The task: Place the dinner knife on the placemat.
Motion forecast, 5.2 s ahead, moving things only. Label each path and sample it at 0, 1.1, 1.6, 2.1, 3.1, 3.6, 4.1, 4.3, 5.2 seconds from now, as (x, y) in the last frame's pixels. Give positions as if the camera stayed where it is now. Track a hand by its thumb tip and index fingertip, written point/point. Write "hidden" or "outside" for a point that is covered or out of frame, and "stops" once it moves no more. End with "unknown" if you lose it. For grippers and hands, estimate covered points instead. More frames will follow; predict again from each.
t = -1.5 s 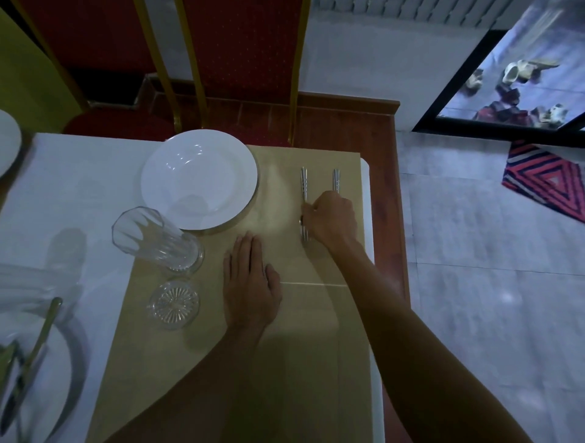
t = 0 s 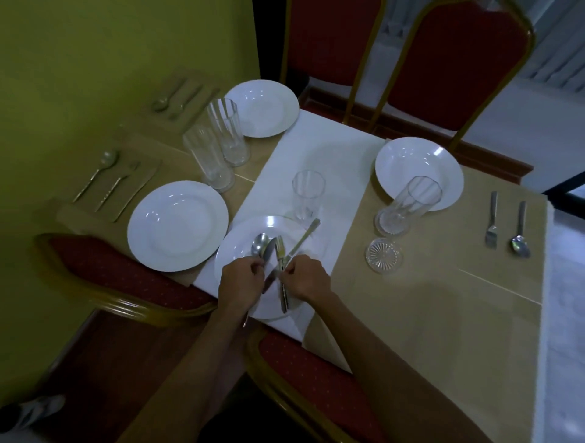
silver dinner knife: (292, 253) (292, 253) (292, 253) (296, 250) (360, 252) (472, 281) (479, 238) (473, 218) (467, 216)
left hand: (259, 266)/(266, 270) (249, 273)/(255, 283) (256, 273)/(259, 273) (279, 267)/(286, 264) (357, 259)/(353, 257) (475, 280)/(476, 289) (441, 257)/(440, 235) stops
right hand: (280, 272)/(289, 281) (290, 268)/(294, 274) (282, 275)/(290, 279) (290, 288)/(291, 294) (370, 265)/(363, 266) (478, 275)/(472, 277) (489, 230)/(484, 237) (483, 215)/(478, 222) (475, 210)/(475, 206)

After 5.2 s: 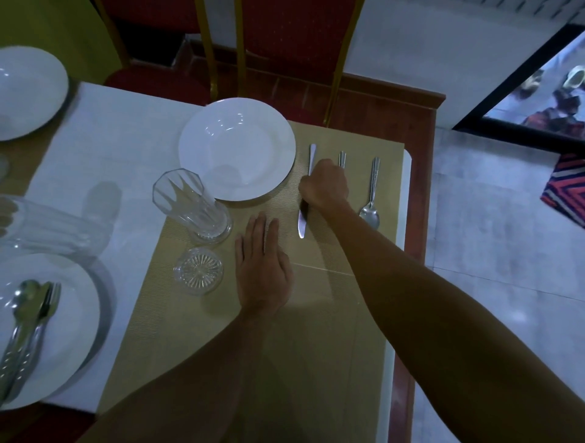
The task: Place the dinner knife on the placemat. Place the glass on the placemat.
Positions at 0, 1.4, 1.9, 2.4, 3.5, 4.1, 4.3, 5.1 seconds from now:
clear faceted drinking glass: (48, 228) (48, 228) (48, 228) (115, 258) (181, 267) stops
white dinner plate: (29, 329) (29, 329) (29, 329) (29, 329) (29, 329) (21, 332) (41, 334) (167, 367)
left hand: (274, 251)/(270, 221) (190, 287)/(208, 270) outside (43, 282)/(46, 227) outside outside outside (79, 369)/(92, 370)
right hand: (311, 182)/(315, 176) (227, 293)/(227, 296) (28, 255)/(53, 216) (52, 284)/(91, 240) (123, 346)/(148, 331) (78, 349)/(82, 344) (94, 347)/(97, 346) (228, 377)/(234, 372)

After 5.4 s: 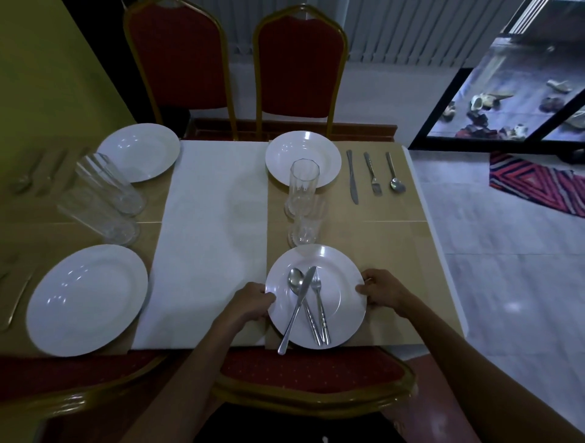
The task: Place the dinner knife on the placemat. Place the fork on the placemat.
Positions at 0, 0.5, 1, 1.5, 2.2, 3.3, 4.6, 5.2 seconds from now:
silver dinner knife: (297, 309) (297, 309) (307, 306) (360, 280) (373, 279) stops
silver fork: (321, 306) (321, 306) (321, 306) (321, 306) (321, 306) (322, 307) (394, 286) (394, 282)
left hand: (271, 298)/(273, 307) (288, 293)/(291, 293) (307, 309)/(300, 319) (363, 283)/(364, 299) (348, 291)/(357, 292) (315, 307)/(314, 317) (408, 318)/(396, 312) (410, 326)/(392, 310)
right hand: (360, 289)/(359, 288) (330, 296)/(335, 306) (338, 309)/(350, 322) (368, 300)/(375, 315) (383, 297)/(387, 305) (327, 304)/(341, 308) (399, 288)/(403, 285) (396, 293)/(404, 294)

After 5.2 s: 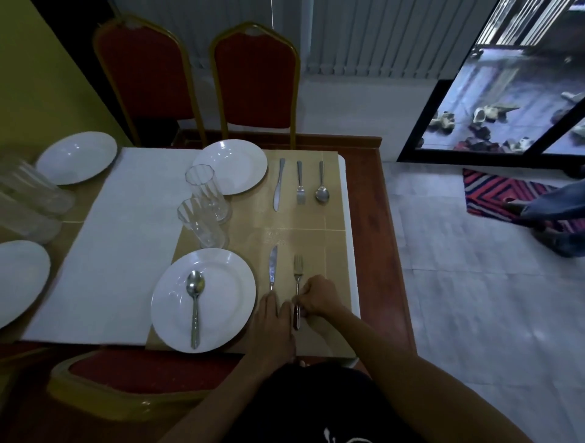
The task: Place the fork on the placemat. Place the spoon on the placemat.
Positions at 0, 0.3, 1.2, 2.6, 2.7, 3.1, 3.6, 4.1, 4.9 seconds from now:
silver spoon: (195, 307) (195, 307) (191, 291) (328, 287) stops
left hand: (286, 336)/(285, 319) (289, 329)/(285, 304) (197, 302)/(197, 280) (290, 313)/(291, 317) (291, 307)/(291, 314) (300, 308)/(294, 309) (300, 309)/(295, 307) (299, 309)/(295, 308) (287, 304)/(286, 308)
right hand: (292, 302)/(303, 304) (293, 300)/(304, 305) (221, 301)/(226, 312) (334, 299)/(334, 300) (333, 301)/(331, 302) (326, 303)/(335, 308) (325, 305)/(335, 312) stops

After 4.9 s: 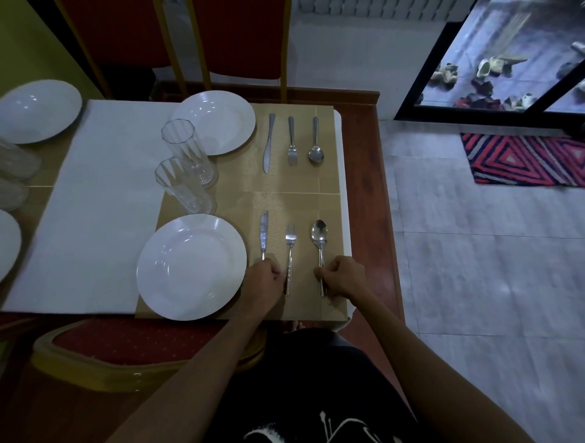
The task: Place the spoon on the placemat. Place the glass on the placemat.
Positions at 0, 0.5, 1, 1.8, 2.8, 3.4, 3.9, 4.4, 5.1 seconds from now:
silver dinner knife: (263, 251) (263, 253) (263, 253) (264, 252) (261, 256) (264, 252) (265, 252) (265, 266) (265, 266)
left hand: (280, 271)/(279, 275) (266, 277)/(266, 277) (280, 282)/(277, 284) (270, 279)/(271, 278) (243, 266)/(248, 266) (265, 277)/(265, 275) (263, 277)/(264, 274) (271, 226)/(274, 223) (258, 183)/(249, 169)
right hand: (320, 270)/(330, 279) (318, 259)/(318, 263) (316, 272)/(326, 278) (318, 275)/(328, 276) (287, 267)/(292, 268) (286, 274)/(294, 278) (286, 273)/(292, 270) (295, 231)/(300, 229) (315, 149)/(316, 157)

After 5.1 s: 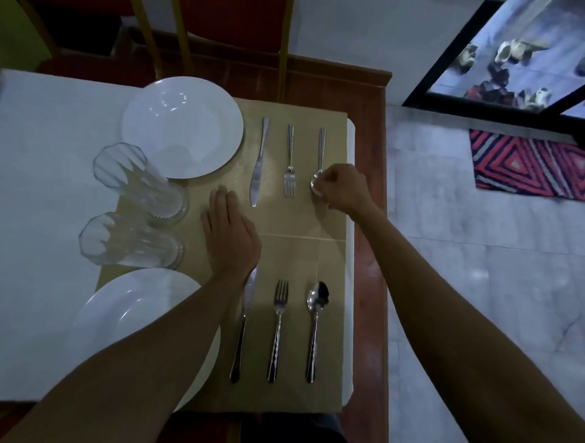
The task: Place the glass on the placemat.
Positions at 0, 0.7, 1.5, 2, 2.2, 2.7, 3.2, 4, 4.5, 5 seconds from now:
left hand: (241, 220)/(231, 198) (234, 215)/(227, 196) (235, 213)/(227, 194) (235, 214)/(227, 194) (235, 213)/(227, 194) (236, 214)/(228, 194) (237, 212)/(228, 194) (237, 213)/(227, 193) (236, 214)/(228, 194) (233, 238)/(231, 204)
right hand: (320, 181)/(321, 190) (321, 159)/(324, 172) (320, 156)/(323, 167) (299, 142)/(304, 152) (289, 150)/(297, 152) (298, 142)/(306, 155) (320, 152)/(325, 154) (320, 150)/(325, 154) (313, 153)/(322, 156) (279, 280)/(288, 276)

